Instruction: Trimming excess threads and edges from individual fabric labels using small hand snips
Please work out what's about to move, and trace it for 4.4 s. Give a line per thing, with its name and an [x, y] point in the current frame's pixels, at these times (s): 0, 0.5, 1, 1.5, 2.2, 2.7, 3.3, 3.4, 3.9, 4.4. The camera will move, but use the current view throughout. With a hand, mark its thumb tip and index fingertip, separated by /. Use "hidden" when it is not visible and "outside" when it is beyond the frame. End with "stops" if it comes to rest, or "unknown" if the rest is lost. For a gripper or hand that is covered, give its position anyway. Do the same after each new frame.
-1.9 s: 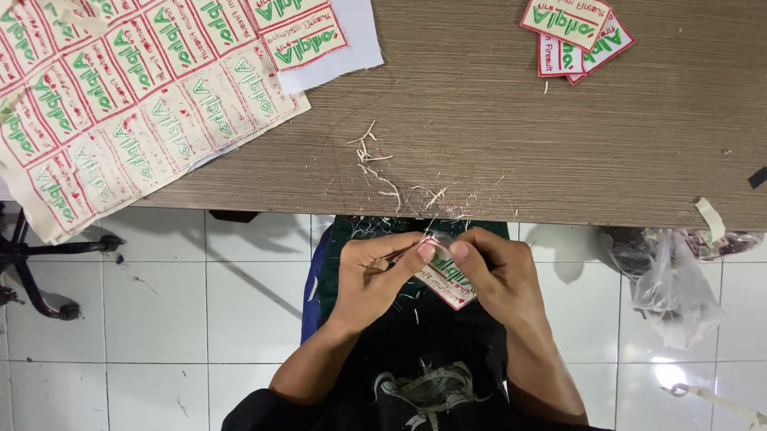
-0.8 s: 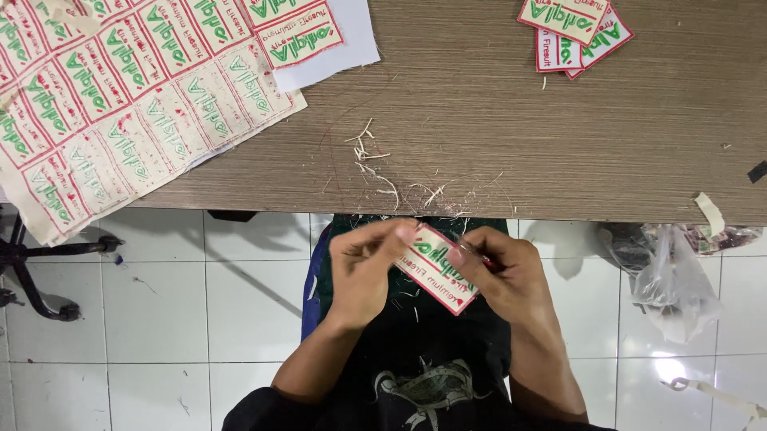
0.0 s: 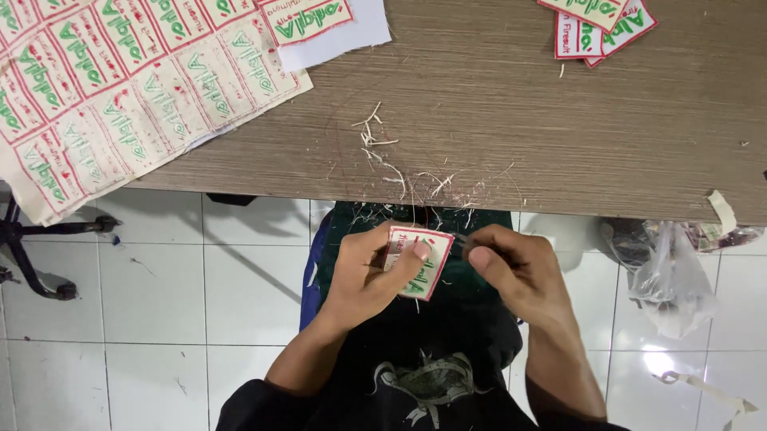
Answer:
red-bordered Alpha fabric label: [417, 261] [424, 262] [425, 261] [426, 265] [429, 267] [430, 270] [430, 269] [430, 269] [431, 275] [433, 269]
left hand: [425, 253]/[427, 253] [433, 255]/[440, 251] [434, 252]/[440, 247] [445, 255]/[451, 252] [446, 261]/[452, 258] [441, 259]/[447, 257] [442, 252]/[447, 255] [439, 255]/[444, 258] [441, 259]/[444, 265] [437, 250]/[444, 247]
right hand: [474, 247]/[462, 256] [473, 251]/[472, 264] [482, 244]/[485, 263] [473, 253]/[475, 267] [471, 253]/[471, 267] [468, 249]/[471, 268] [460, 244]/[462, 265] [462, 249]/[466, 268] [452, 252]/[456, 268] [460, 249]/[457, 254]

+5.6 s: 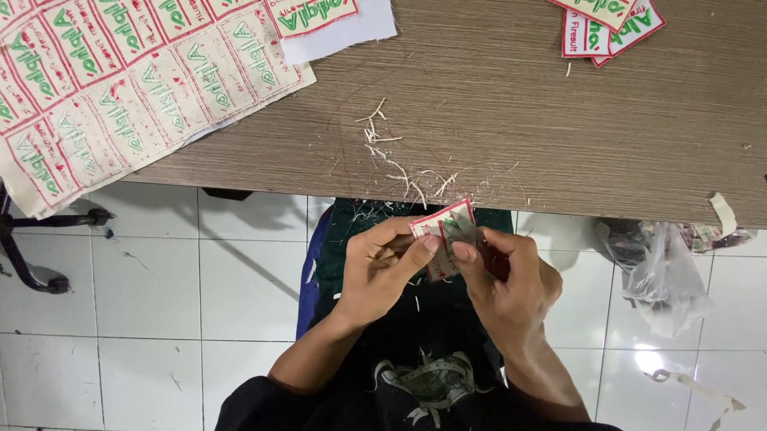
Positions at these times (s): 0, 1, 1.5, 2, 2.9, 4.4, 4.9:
red-bordered Alpha fabric label: [445, 239] [444, 245] [445, 251] [447, 257] [482, 215] [436, 254] [447, 251]
red-handled thread snips: [481, 248] [475, 249] [472, 247] [537, 237] [554, 210] [480, 247] [478, 245]
left hand: [437, 242]/[438, 228] [432, 237]/[443, 216] [436, 241]/[440, 219] [441, 244]/[445, 227] [436, 242]/[434, 243] [440, 257]/[434, 222] [440, 260]/[438, 235]
right hand: [465, 245]/[490, 236] [452, 252]/[479, 244] [448, 243]/[474, 242] [505, 210]/[504, 189] [531, 197]/[527, 195] [461, 244]/[490, 232] [458, 244]/[487, 238]

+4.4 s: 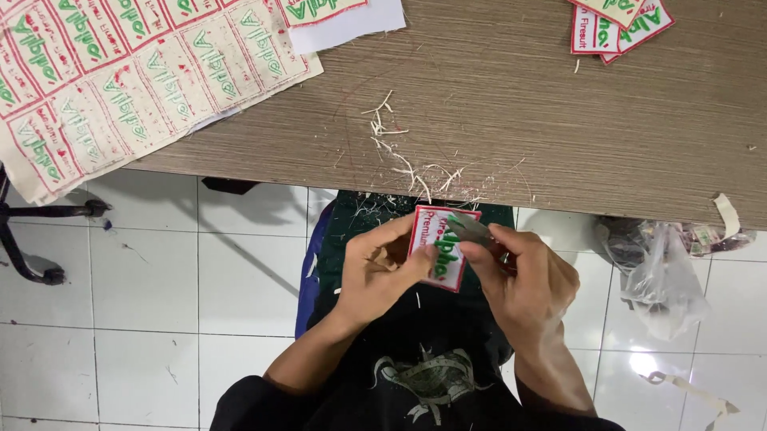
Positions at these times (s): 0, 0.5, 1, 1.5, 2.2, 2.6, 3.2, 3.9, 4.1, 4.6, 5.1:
red-bordered Alpha fabric label: [442, 248] [453, 245] [452, 247] [454, 248] [456, 244] [459, 243] [456, 250] [428, 223] [426, 219] [420, 212] [425, 210]
red-handled thread snips: [488, 242] [485, 240] [493, 257] [487, 254] [486, 261] [478, 264] [508, 260] [502, 242] [499, 239] [485, 249] [504, 238]
left hand: [447, 251]/[441, 216] [446, 254]/[445, 230] [445, 251]/[448, 228] [448, 257]/[454, 236] [448, 257]/[453, 234] [452, 262]/[455, 247] [464, 270]/[448, 216] [417, 204]/[405, 182] [412, 201]/[398, 180] [399, 202]/[383, 181] [429, 223]/[417, 194]
right hand: [468, 239]/[498, 227] [465, 238]/[494, 233] [474, 260]/[501, 243] [469, 252]/[493, 248] [463, 260]/[500, 251] [454, 264]/[486, 255] [476, 247]/[485, 250] [463, 234]/[460, 244] [460, 250]/[463, 233] [446, 242]/[445, 234] [471, 224]/[461, 224]

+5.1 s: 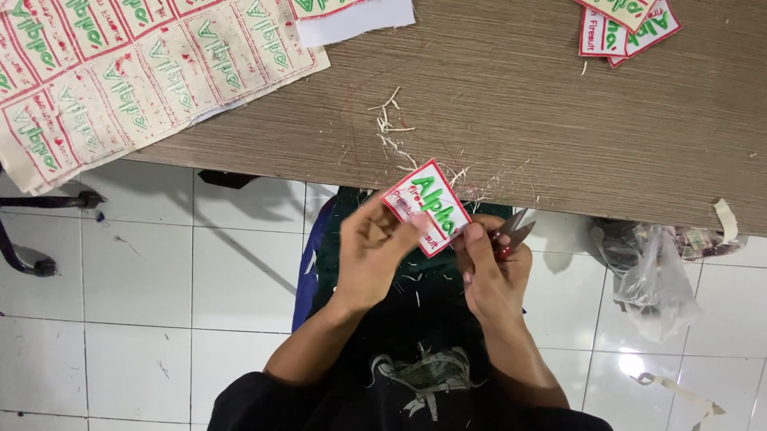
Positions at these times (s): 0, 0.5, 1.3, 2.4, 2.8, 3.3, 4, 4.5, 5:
red-handled thread snips: [506, 238] [487, 249] [493, 252] [518, 255] [492, 236] [487, 251] [486, 256] [490, 257] [493, 266]
left hand: [433, 221]/[421, 192] [428, 226]/[428, 208] [432, 229]/[430, 206] [432, 227]/[432, 209] [430, 225]/[425, 204] [430, 232]/[429, 218] [431, 233]/[431, 222] [431, 231]/[430, 218] [444, 248]/[435, 222]
right hand: [473, 224]/[463, 223] [467, 250]/[494, 237] [471, 251]/[497, 242] [477, 271]/[519, 233] [501, 241]/[493, 230] [469, 250]/[491, 246] [468, 255]/[490, 247] [467, 255]/[493, 252] [474, 266]/[499, 259]

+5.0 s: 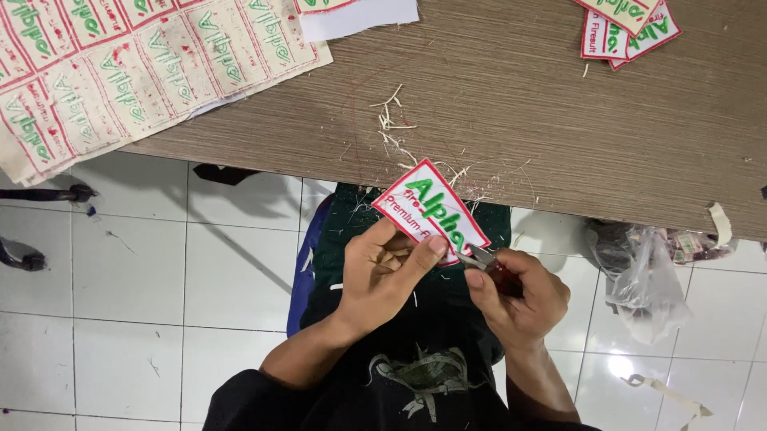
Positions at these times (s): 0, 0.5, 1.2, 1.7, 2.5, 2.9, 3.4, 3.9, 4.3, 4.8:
red-bordered Alpha fabric label: [431, 213] [432, 206] [430, 203] [439, 212] [429, 209] [431, 214] [432, 206] [433, 208] [449, 213] [442, 226]
red-handled thread snips: [493, 266] [495, 262] [498, 257] [492, 265] [494, 263] [493, 250] [487, 259] [476, 259] [507, 262] [496, 256]
left hand: [444, 246]/[435, 220] [445, 236]/[437, 209] [438, 232]/[438, 219] [449, 244]/[449, 228] [443, 236]/[437, 210] [453, 241]/[448, 219] [443, 235]/[438, 218] [434, 233]/[434, 234] [447, 236]/[451, 232] [430, 231]/[414, 183]
right hand: [474, 265]/[498, 259] [485, 258]/[495, 260] [480, 261]/[507, 259] [474, 271]/[497, 258] [474, 262]/[495, 260] [456, 242]/[475, 238] [465, 260]/[489, 244] [461, 256]/[484, 255] [476, 246]/[480, 258] [471, 246]/[468, 261]

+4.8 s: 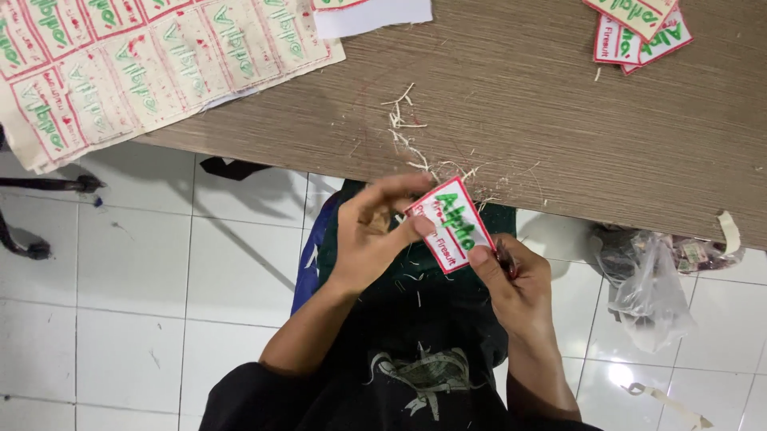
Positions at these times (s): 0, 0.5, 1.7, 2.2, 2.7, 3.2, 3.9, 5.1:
red-bordered Alpha fabric label: [451, 225] [482, 221] [473, 226] [469, 227] [461, 226] [435, 224] [439, 267] [439, 251]
red-handled thread snips: [503, 257] [534, 256] [528, 260] [527, 261] [520, 263] [471, 259] [480, 247] [509, 237]
left hand: [440, 230]/[424, 182] [355, 236]/[364, 200] [412, 207]/[380, 198] [408, 228]/[368, 219] [364, 183]/[366, 148] [416, 205]/[418, 183] [446, 238]/[457, 239] [446, 249]/[453, 227]
right hand: [478, 246]/[475, 262] [511, 242]/[515, 259] [505, 247]/[504, 260] [499, 247]/[500, 263] [494, 248]/[494, 268] [454, 252]/[443, 263] [470, 246]/[476, 243] [495, 230]/[517, 210]

